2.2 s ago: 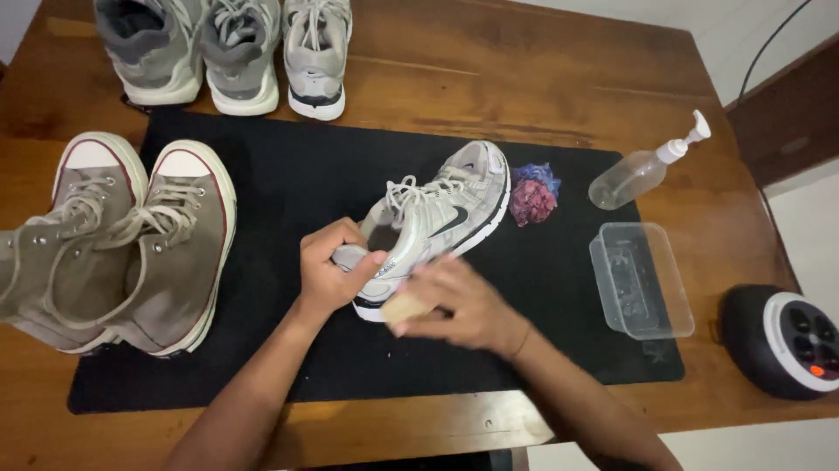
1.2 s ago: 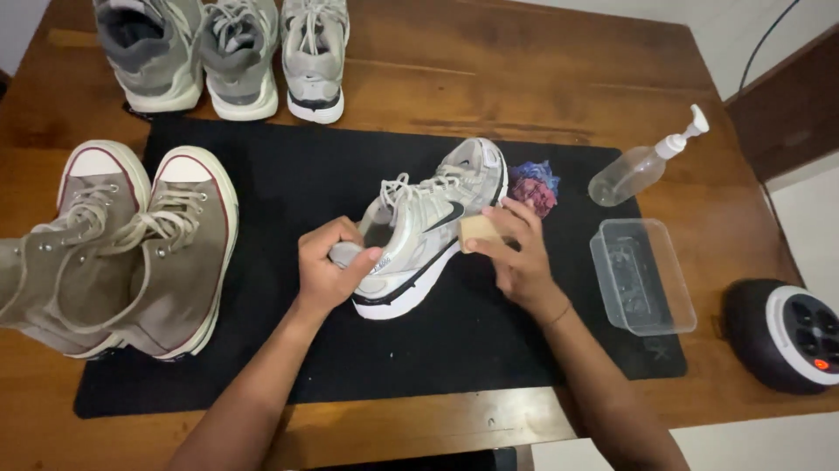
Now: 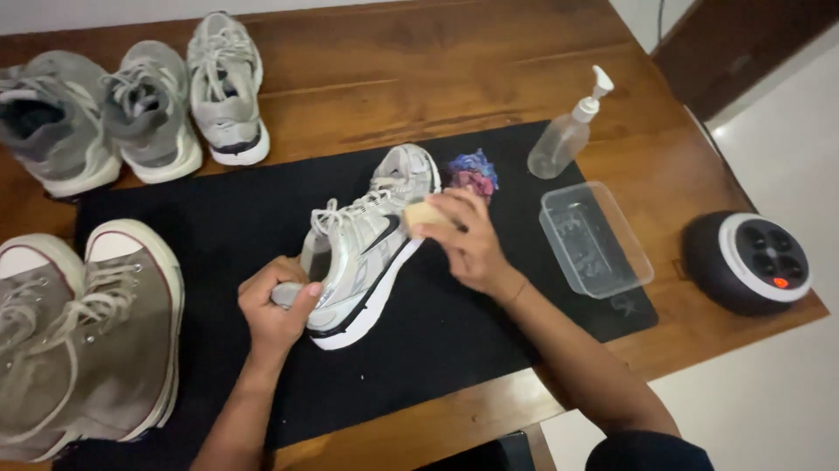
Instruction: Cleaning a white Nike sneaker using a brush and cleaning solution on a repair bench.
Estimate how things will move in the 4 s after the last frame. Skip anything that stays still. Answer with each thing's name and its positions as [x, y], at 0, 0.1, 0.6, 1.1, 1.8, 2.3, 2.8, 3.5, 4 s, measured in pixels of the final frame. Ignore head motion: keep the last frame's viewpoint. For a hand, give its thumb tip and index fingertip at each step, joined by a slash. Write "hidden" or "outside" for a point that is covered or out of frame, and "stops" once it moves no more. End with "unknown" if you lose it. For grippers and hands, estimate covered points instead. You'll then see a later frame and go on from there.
white Nike sneaker: [364, 245] [365, 244] [368, 244] [366, 243] [336, 229] [347, 233] [345, 231] [364, 240] [368, 243]
small wooden scrub brush: [425, 217] [405, 250] [430, 211] [439, 204] [588, 233] [581, 228] [658, 212] [495, 275] [445, 275]
left hand: [321, 276]/[300, 296] [317, 276]/[300, 294] [319, 274]/[300, 297] [314, 280]/[304, 288] [358, 304]/[332, 307] [344, 309]/[344, 277] [315, 281]/[326, 265] [394, 211]/[394, 167] [366, 270]/[397, 248]
right hand: [440, 235]/[417, 231] [420, 267]/[396, 271] [440, 230]/[427, 229] [441, 231]/[430, 220] [587, 252]/[585, 233] [575, 237]/[578, 247] [660, 230]/[662, 201] [506, 294]/[500, 275] [461, 289]/[445, 278]

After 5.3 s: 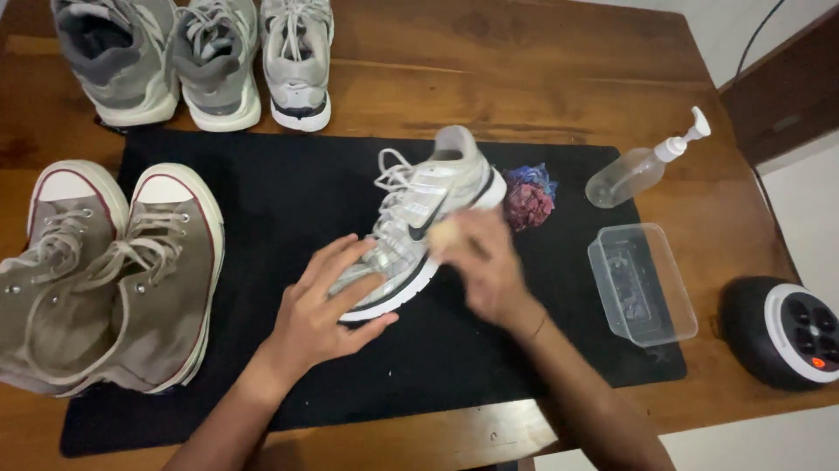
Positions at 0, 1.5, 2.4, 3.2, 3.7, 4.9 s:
white Nike sneaker: [417, 222] [422, 228] [421, 235] [403, 240] stops
small wooden scrub brush: [447, 237] [451, 252] [476, 233] [455, 257] [454, 249] [500, 209]
left hand: [397, 311]/[387, 280] [397, 306]/[357, 260] [388, 313]/[366, 276] [352, 314]/[340, 270] [352, 309]/[337, 264] [359, 313]/[343, 272]
right hand: [457, 260]/[437, 253] [466, 283]/[438, 270] [482, 251]/[463, 250] [467, 271]/[445, 274] [470, 264]/[448, 264] [513, 228]/[499, 214]

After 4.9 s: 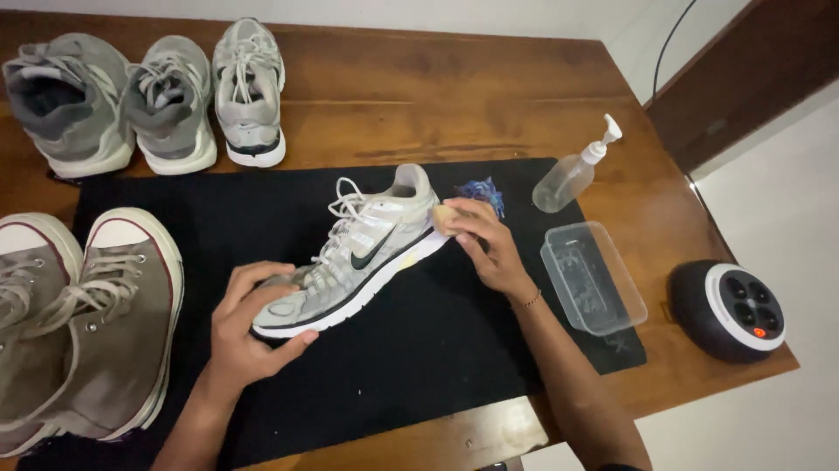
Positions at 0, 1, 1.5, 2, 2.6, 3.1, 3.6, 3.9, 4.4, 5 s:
white Nike sneaker: [359, 256] [358, 252] [358, 247] [353, 246] [362, 244] [381, 237] [374, 236] [378, 233] [380, 236] [375, 241]
small wooden scrub brush: [446, 218] [449, 217] [404, 256] [425, 224] [373, 282] [351, 330] [311, 339] [312, 334] [342, 322] [469, 259]
left hand: [316, 328]/[297, 289] [313, 325]/[293, 288] [309, 321]/[288, 281] [314, 318]/[290, 283] [327, 322]/[294, 280] [358, 336]/[322, 289] [334, 331]/[306, 288] [345, 332]/[319, 290] [354, 339]/[326, 291] [356, 324]/[324, 295]
right hand: [460, 235]/[446, 223] [449, 240]/[444, 216] [403, 283]/[393, 266] [437, 250]/[415, 239] [388, 307]/[361, 303] [372, 347]/[338, 358] [336, 355]/[306, 368] [335, 351]/[304, 365] [355, 346]/[329, 356] [476, 277]/[462, 274]

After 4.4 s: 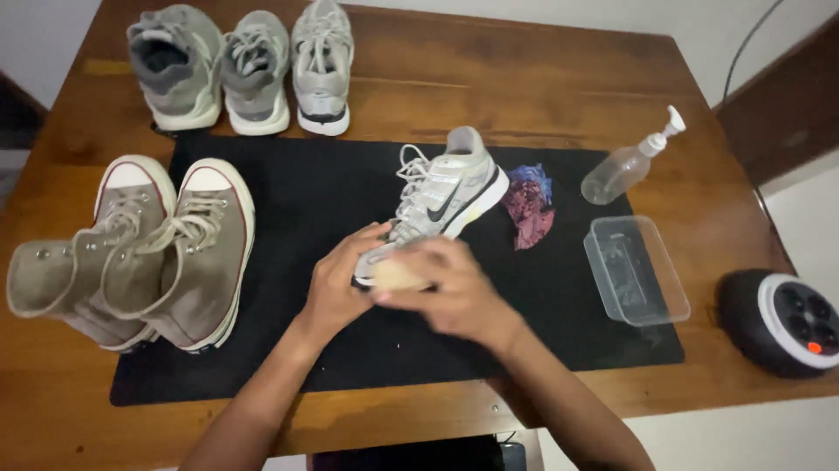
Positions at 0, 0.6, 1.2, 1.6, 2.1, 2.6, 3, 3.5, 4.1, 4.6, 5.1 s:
white Nike sneaker: [437, 203] [430, 208] [431, 220] [432, 215] [434, 226] [434, 226] [424, 229] [426, 249] [409, 243] stops
small wooden scrub brush: [397, 273] [516, 236] [647, 242] [616, 252] [648, 255] [635, 252] [755, 312] [610, 300] [504, 241] [487, 260] [502, 235]
left hand: [405, 291]/[384, 247] [406, 281]/[381, 250] [426, 322]/[435, 305] [426, 337]/[435, 322] [397, 335]/[415, 265] [402, 258]/[419, 177] [408, 235]/[410, 182] [423, 216]/[383, 207] [426, 230]/[383, 219] [429, 226]/[388, 213] [428, 231]/[387, 220]
right hand: [407, 296]/[383, 302] [521, 254]/[508, 248] [638, 242]/[636, 239] [619, 270]/[610, 253] [642, 267]/[643, 255] [628, 272]/[629, 255] [757, 332]/[783, 311] [601, 316]/[627, 296] [506, 265]/[493, 254] [474, 273]/[491, 266] [512, 263]/[498, 247]

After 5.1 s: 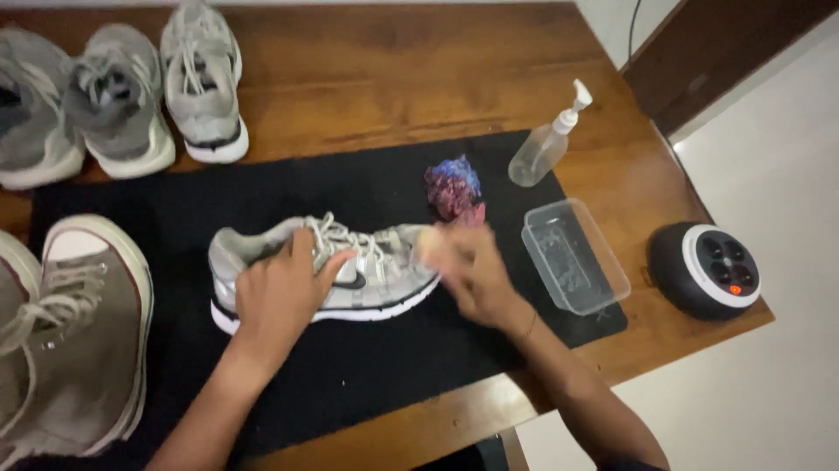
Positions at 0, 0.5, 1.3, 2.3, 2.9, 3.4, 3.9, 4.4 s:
white Nike sneaker: [330, 271] [339, 273] [341, 267] [326, 238] [317, 237] [318, 242] stops
small wooden scrub brush: [431, 247] [454, 227] [466, 238] [487, 223] [412, 262] [410, 292] [418, 279] [386, 328]
left hand: [353, 257]/[305, 253] [354, 259]/[306, 255] [350, 250]/[300, 237] [313, 227]/[276, 216] [296, 217]/[273, 232] [291, 221]/[281, 225] [304, 223]/[284, 227] [307, 224]/[288, 226]
right hand: [446, 275]/[429, 261] [459, 250]/[447, 232] [458, 259]/[448, 242] [484, 239]/[482, 215] [415, 283]/[397, 270] [414, 318]/[398, 308] [431, 292]/[412, 300] [399, 343]/[381, 354]

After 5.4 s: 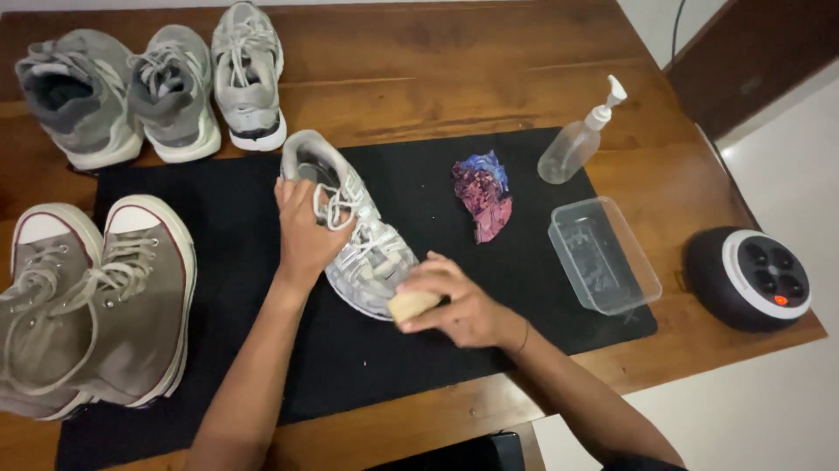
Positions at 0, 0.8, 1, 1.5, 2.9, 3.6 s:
white Nike sneaker: [351, 229] [351, 230] [350, 238] [325, 235] stops
small wooden scrub brush: [413, 305] [420, 279] [419, 272] [377, 324] [358, 341] [381, 286]
left hand: [341, 211]/[322, 210] [338, 210]/[322, 208] [332, 209]/[309, 222] [292, 203]/[271, 227] [293, 202]/[279, 224] [300, 200]/[281, 225]
right hand: [421, 326]/[402, 328] [425, 309]/[410, 311] [426, 290]/[410, 285] [391, 352]/[370, 349] [386, 363]/[348, 369] [385, 317]/[371, 317]

